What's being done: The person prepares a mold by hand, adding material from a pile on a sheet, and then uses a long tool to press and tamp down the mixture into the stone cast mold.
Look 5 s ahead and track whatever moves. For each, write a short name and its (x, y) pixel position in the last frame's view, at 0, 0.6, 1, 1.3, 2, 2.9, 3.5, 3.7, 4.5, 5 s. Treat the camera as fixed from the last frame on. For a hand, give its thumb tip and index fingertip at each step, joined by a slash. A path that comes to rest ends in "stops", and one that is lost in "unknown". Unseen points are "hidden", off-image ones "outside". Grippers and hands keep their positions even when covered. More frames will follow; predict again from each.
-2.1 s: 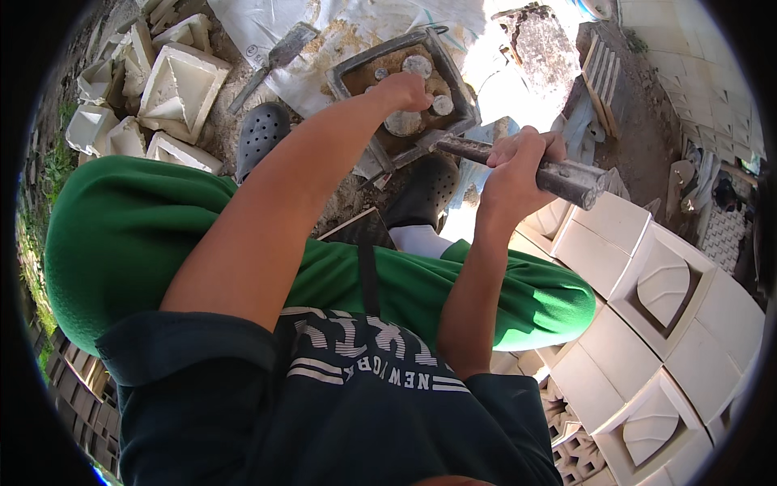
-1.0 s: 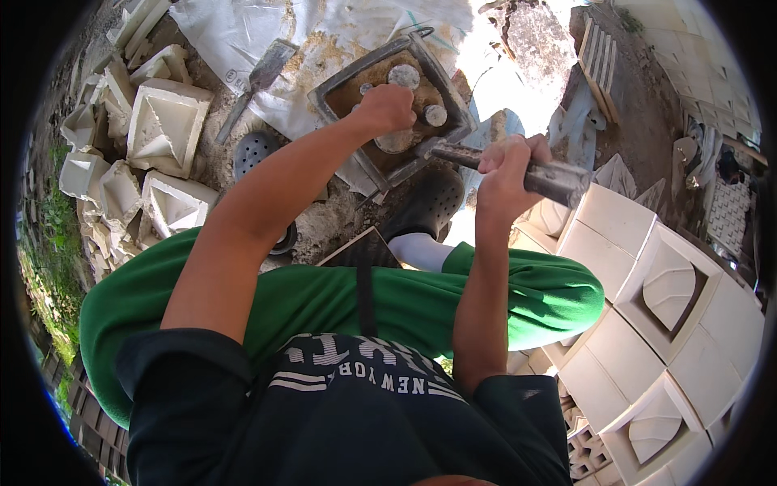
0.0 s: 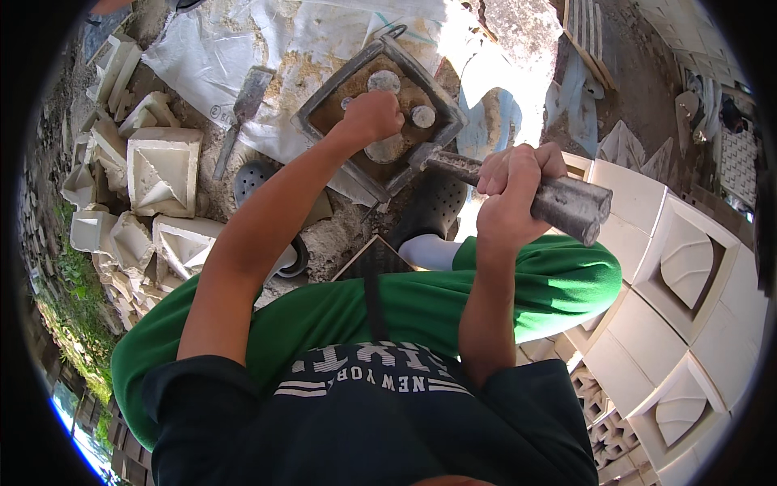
long metal tamping tool: (475, 171) (511, 153) (483, 165) (474, 177) (471, 185) (463, 173) (474, 173) (473, 183) (461, 195) (444, 191)
left hand: (397, 117)/(389, 119) (405, 150)/(399, 146) (401, 123)/(392, 125) (407, 132)/(398, 125) (397, 124)/(391, 128) (402, 194)/(383, 186) (392, 210)/(364, 178) (388, 206)/(361, 173) (402, 214)/(373, 186) (384, 214)/(356, 177)
right hand: (511, 134)/(509, 159) (575, 132)/(572, 160) (515, 121)/(519, 152) (520, 149)/(516, 174) (520, 155)/(522, 185) (511, 147)/(510, 169) (544, 112)/(551, 148) (557, 135)/(564, 162) (520, 158)/(521, 185) (478, 147)/(484, 178)

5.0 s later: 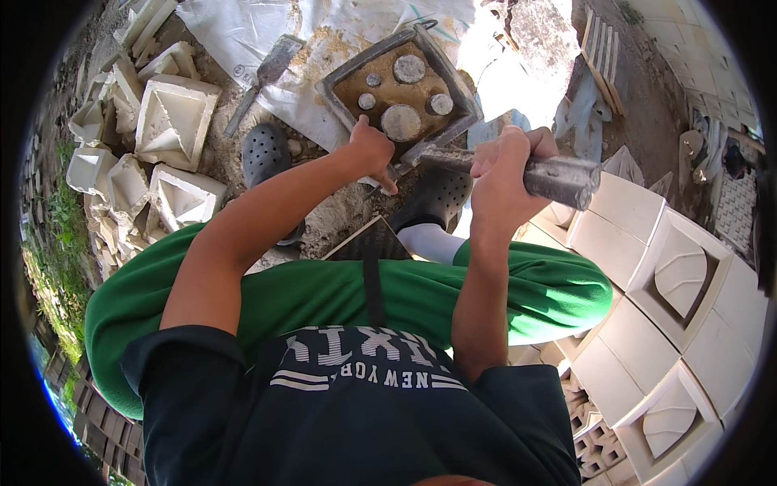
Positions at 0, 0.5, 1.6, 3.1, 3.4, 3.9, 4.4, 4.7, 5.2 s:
long metal tamping tool: (466, 162) (472, 170) (518, 152) (481, 164) (470, 169) (515, 146) (518, 130) (514, 118) (521, 119)
left hand: (392, 197)/(369, 159) (408, 202)/(379, 168) (407, 146)/(408, 131) (384, 133)/(421, 106) (388, 141)/(421, 115) (427, 145)/(417, 127) (423, 131)/(420, 124) (420, 142)/(413, 137) (426, 142)/(429, 143)
right hand: (503, 126)/(506, 153) (520, 136)/(521, 167) (565, 131)/(566, 156) (519, 139)/(516, 167) (517, 150)/(517, 172) (574, 132)/(577, 155) (557, 109)/(560, 133) (553, 102)/(556, 127) (558, 116)/(563, 137)

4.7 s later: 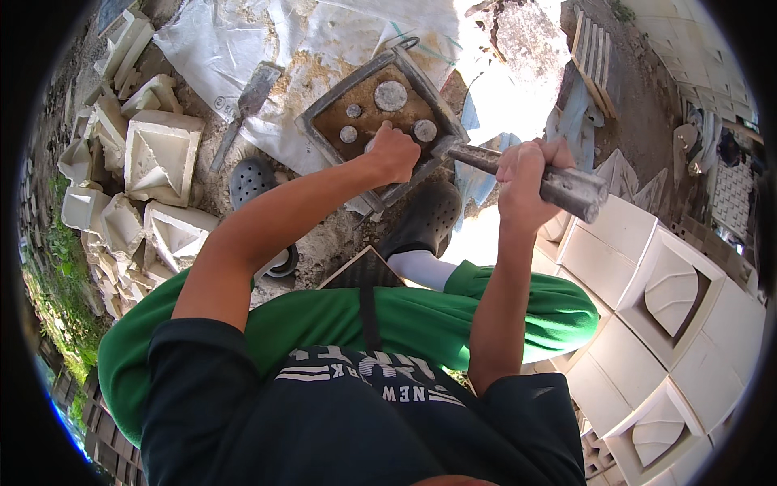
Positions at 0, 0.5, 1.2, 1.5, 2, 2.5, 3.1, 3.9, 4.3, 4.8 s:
long metal tamping tool: (490, 162) (499, 158) (481, 171) (482, 194) (463, 217) (459, 220) (444, 222) (461, 189) (475, 174) (493, 174)
left hand: (402, 168)/(395, 163) (409, 167)/(412, 167) (402, 153)/(398, 151) (401, 149)/(398, 146) (396, 145)/(398, 144) (371, 162)/(365, 165) (376, 197)/(365, 190) (407, 209)/(392, 202) (387, 199)/(375, 187) (407, 159)/(397, 148)
right hand: (532, 141)/(534, 169) (539, 151)/(543, 176) (516, 162)/(525, 187) (522, 169)/(530, 197) (508, 201)/(509, 227) (500, 199)/(499, 222) (491, 185)/(491, 206) (514, 162)/(519, 190) (517, 137)/(521, 163) (535, 145)/(539, 172)

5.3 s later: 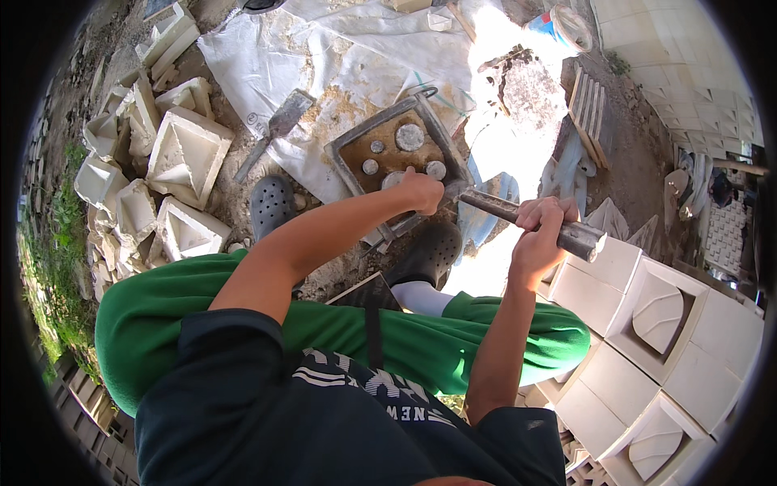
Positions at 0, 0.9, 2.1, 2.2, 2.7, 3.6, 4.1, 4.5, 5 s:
long metal tamping tool: (505, 210) (474, 208) (489, 196) (477, 196) (495, 190) (480, 223) (463, 235) (463, 236) (466, 242)
left hand: (420, 198)/(423, 197) (436, 186)/(425, 181) (430, 161)/(417, 159) (440, 175)/(423, 175) (464, 161)/(438, 177) (420, 153)/(405, 163) (400, 107)/(389, 101) (385, 122)/(363, 127) (392, 132)/(389, 121)
right hand: (545, 194)/(546, 216) (506, 187)/(507, 208) (533, 170)/(534, 192) (526, 178)/(525, 198) (557, 188)/(555, 207) (532, 200)/(534, 220) (516, 219)/(515, 246) (502, 223)/(504, 242) (497, 222)/(488, 232)

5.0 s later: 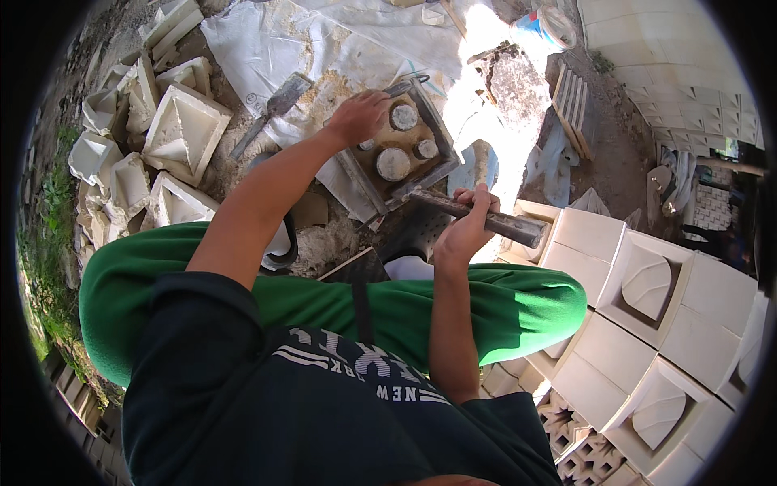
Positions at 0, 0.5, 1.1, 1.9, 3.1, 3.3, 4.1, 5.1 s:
long metal tamping tool: (458, 209) (462, 207) (457, 201) (521, 221) (560, 232) (553, 234) (509, 217) (397, 186)
left hand: (386, 116)/(382, 107) (378, 133)/(380, 126) (373, 124)/(366, 126) (366, 89)/(351, 94) (328, 144)/(330, 140) (331, 151)/(330, 150) (364, 152)/(375, 142) (362, 104)/(367, 98)
right hand: (486, 190)/(478, 199) (489, 192)/(485, 190) (480, 181)/(471, 185) (639, 247)/(607, 276) (673, 260)/(644, 284) (669, 257)/(638, 279) (638, 232)/(595, 262) (429, 225)/(410, 215)

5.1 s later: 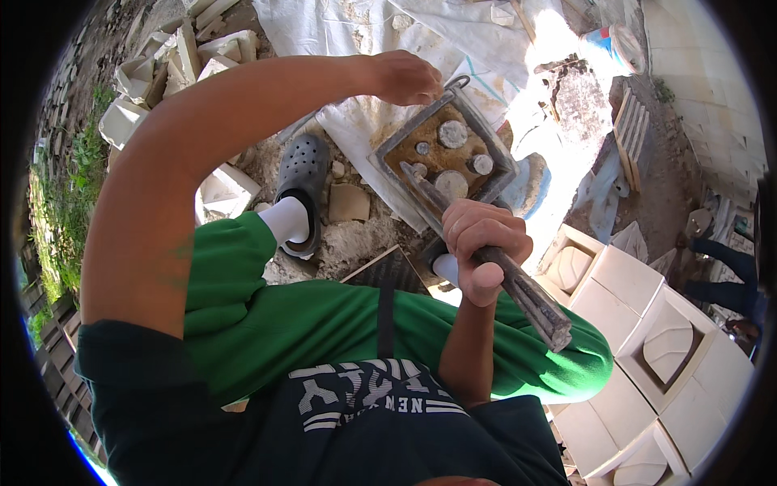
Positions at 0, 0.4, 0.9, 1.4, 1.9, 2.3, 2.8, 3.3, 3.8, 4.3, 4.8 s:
long metal tamping tool: (455, 225) (435, 201) (426, 205) (429, 213) (439, 224) (442, 227) (441, 212) (426, 200) (432, 187) (432, 179) (438, 175)
left hand: (421, 104)/(427, 97) (426, 129)/(411, 98) (405, 121)/(398, 129) (401, 121)/(393, 129) (399, 119)/(395, 127) (398, 118)/(393, 127) (398, 118)/(394, 128) (396, 117)/(397, 131) (389, 110)/(394, 125) stops
right hand: (484, 285)/(462, 253) (440, 224)/(439, 228) (419, 226)/(431, 242) (419, 248)/(432, 259) (436, 263)/(448, 271) (447, 246)/(451, 258) (458, 228)/(459, 243) (437, 218)/(442, 234) (445, 195)/(450, 211) (444, 195)/(451, 208) (454, 194)/(462, 207)

